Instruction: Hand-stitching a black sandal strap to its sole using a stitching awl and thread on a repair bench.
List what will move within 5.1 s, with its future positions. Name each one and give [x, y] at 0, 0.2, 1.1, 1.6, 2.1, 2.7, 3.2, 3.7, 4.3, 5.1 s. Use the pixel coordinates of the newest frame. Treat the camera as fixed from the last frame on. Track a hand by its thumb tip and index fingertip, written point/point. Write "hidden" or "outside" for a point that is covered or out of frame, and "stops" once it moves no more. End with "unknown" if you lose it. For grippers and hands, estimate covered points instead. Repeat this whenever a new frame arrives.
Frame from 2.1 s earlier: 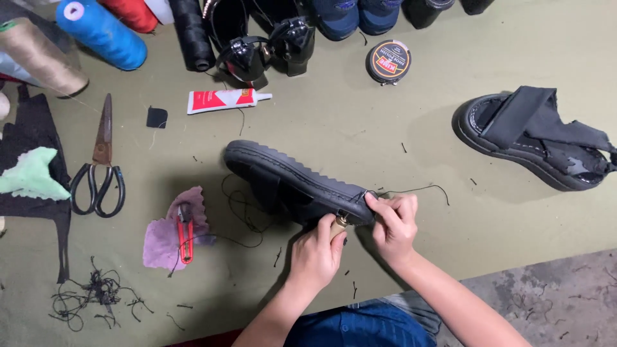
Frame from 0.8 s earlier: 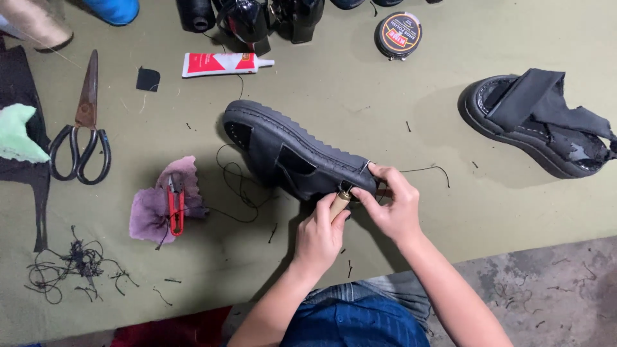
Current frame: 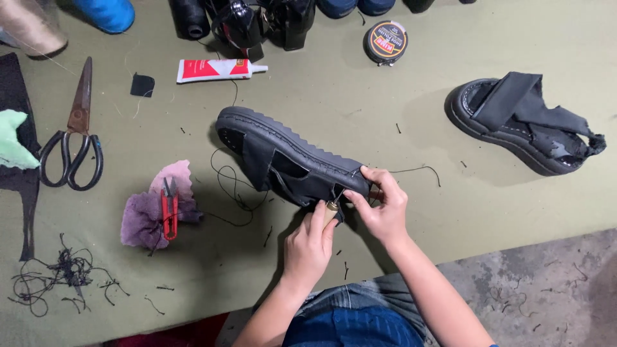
black strap sandal: [291, 160] [293, 159] [291, 161] [309, 157] [299, 163] [287, 166] [284, 154] stops
wooden-handled stitching awl: [331, 209] [331, 209] [326, 217] [325, 226] [312, 225] [317, 211] [288, 150] [282, 150] [280, 151] [274, 153]
black stitching thread: [407, 171] [408, 170] [404, 170] [413, 168] [403, 174] [419, 177] [400, 173] stops
left hand: [336, 222]/[324, 203] [333, 222]/[322, 204] [329, 231]/[318, 211] [326, 240]/[320, 222] [313, 238]/[303, 222] [329, 226]/[307, 210] [286, 152]/[287, 144] [283, 153]/[278, 147] [285, 155]/[278, 147] [282, 161]/[277, 153]
right hand: [348, 191]/[364, 172] [349, 191]/[363, 174] [349, 192]/[363, 175] [371, 181]/[378, 165] [358, 194]/[363, 172] [344, 147]/[335, 144] [324, 165]/[319, 159] [316, 193]/[315, 183] [317, 190]/[316, 183] [319, 186]/[319, 181]

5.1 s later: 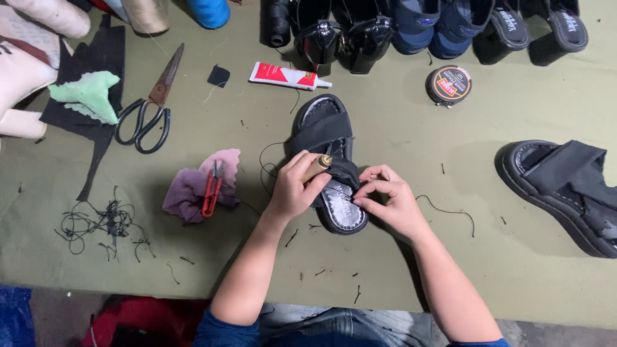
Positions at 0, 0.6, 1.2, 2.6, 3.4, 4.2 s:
wooden-handled stitching awl: [323, 162] [322, 163] [330, 246] [326, 227] [332, 226] [303, 202]
black stitching thread: [436, 208] [439, 211] [442, 211] [444, 212] [447, 212] [463, 225]
left hand: [328, 171]/[326, 162] [325, 169]/[325, 164] [332, 257]/[322, 256] [330, 238]/[316, 242] [334, 235]/[325, 237] [308, 219]/[298, 209]

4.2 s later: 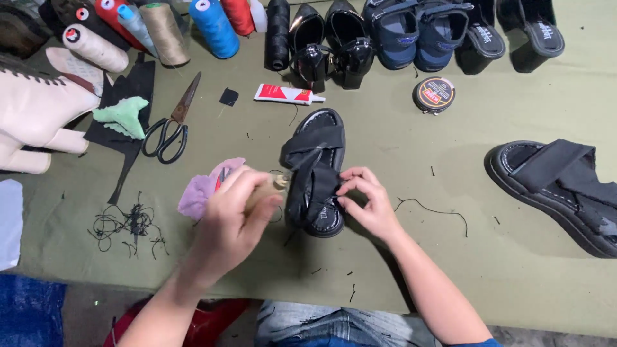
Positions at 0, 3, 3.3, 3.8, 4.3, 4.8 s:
black strap sandal: [316, 173] [326, 171] [326, 171] [326, 171] [328, 160] [330, 166]
wooden-handled stitching awl: [277, 183] hidden [194, 3] [345, 184] [383, 192] [354, 174]
black stitching thread: [426, 208] [402, 199] [400, 202] [389, 182] [385, 178] [376, 203]
left hand: [279, 195]/[275, 191] outside [189, 26]/[186, 16] [340, 194]/[351, 172] [373, 204]/[371, 197] [365, 188]/[369, 194]

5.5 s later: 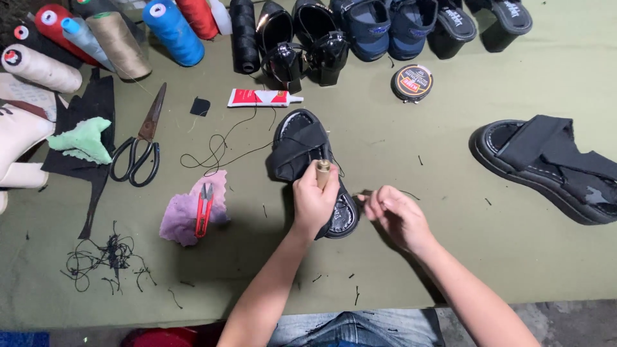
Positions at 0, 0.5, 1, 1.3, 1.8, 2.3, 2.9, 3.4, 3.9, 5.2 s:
black strap sandal: [310, 169] [311, 164] [311, 163] [313, 167] [310, 171] [310, 171] [302, 173] [290, 170] [292, 169] [318, 164]
wooden-handled stitching awl: [323, 170] [333, 166] [330, 167] [309, 166] [315, 194] [308, 216] [267, 200] [270, 207] [267, 202] [158, 181]
black stitching thread: [361, 197] [383, 225] [401, 251] [401, 251] [396, 209] [426, 182] [414, 192] [416, 190] [414, 192] [433, 173]
left hand: [334, 171]/[334, 173] [338, 170]/[328, 183] [336, 167]/[336, 174] [323, 165]/[326, 172] [322, 197]/[323, 198] [320, 227]/[311, 227] [281, 218]/[277, 225] [283, 220]/[275, 229] [279, 214]/[272, 225] [175, 174]/[188, 191]
right hand: [386, 202]/[387, 210] [439, 222]/[442, 237] [479, 261]/[479, 273] [480, 260]/[480, 272] [439, 208]/[436, 203] [342, 246]/[367, 181] [315, 249]/[338, 182] [320, 225]/[321, 173] [322, 228]/[327, 177] [353, 203]/[368, 189]

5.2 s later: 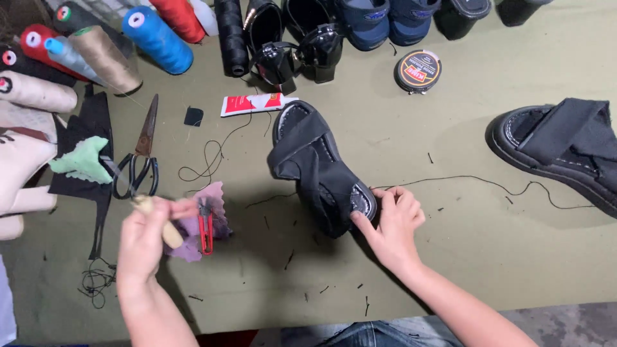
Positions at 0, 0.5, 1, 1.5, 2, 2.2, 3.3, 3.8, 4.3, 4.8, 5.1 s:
black strap sandal: [318, 170] [318, 170] [301, 178] [297, 180] [302, 176] [302, 174] [304, 176] [305, 173] [303, 170] [304, 175] [303, 184]
wooden-handled stitching awl: [147, 206] [182, 214] [269, 268] [299, 266] [310, 253] [311, 251] [313, 254] [337, 228] [361, 220] [330, 228] [311, 252]
black stitching thread: [443, 177] [451, 178] [445, 192] stops
left hand: [163, 198]/[180, 212] [211, 213]/[219, 193] [285, 276]/[290, 265] [303, 275]/[291, 278] [313, 260]/[299, 269] [314, 259]/[300, 267] [318, 262]/[298, 264] [337, 230]/[333, 218] [340, 222]/[338, 229] [333, 233]/[332, 228] [319, 263]/[317, 269]
right hand: [356, 213]/[372, 194] [344, 219]/[369, 196] [331, 235]/[360, 192] [327, 238]/[347, 190] [332, 233]/[345, 197] [335, 231]/[348, 198] [336, 230]/[350, 198] [343, 234]/[355, 201] [339, 232]/[352, 204] [336, 232]/[349, 202] [335, 236]/[347, 202]

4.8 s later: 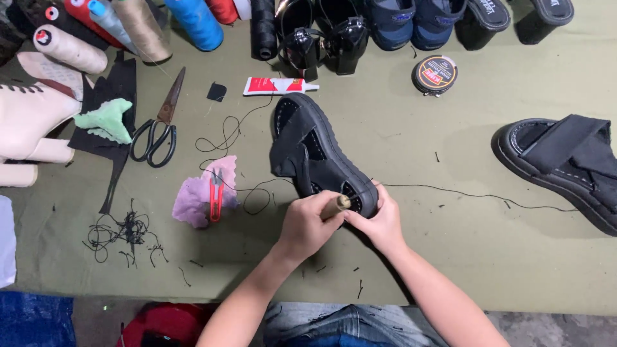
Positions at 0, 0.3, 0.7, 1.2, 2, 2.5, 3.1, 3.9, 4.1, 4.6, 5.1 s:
black strap sandal: [318, 156] [317, 165] [314, 165] [314, 164] [310, 168] [311, 168] [309, 173] [322, 163] stops
wooden-handled stitching awl: [339, 204] [320, 221] [315, 239] [316, 234] [320, 234] [321, 233] [319, 236] [285, 221] [262, 231] [275, 243] [202, 233]
left hand: [342, 209]/[341, 204] [327, 231]/[323, 239] [316, 249]/[316, 240] [317, 241]/[312, 241] [320, 240]/[316, 244] [322, 240]/[322, 237] [323, 242]/[323, 234] [286, 233]/[286, 209] [264, 242]/[263, 221] [281, 248]/[277, 235] [214, 239]/[217, 228]
right hand: [343, 213]/[358, 187] [341, 216]/[356, 186] [341, 215]/[355, 179] [341, 215]/[354, 181] [339, 215]/[351, 180] [342, 215]/[354, 178] [342, 219]/[350, 183] [447, 254]/[444, 239] [442, 216]/[435, 204] [311, 150]/[302, 145] [256, 337]/[269, 328]

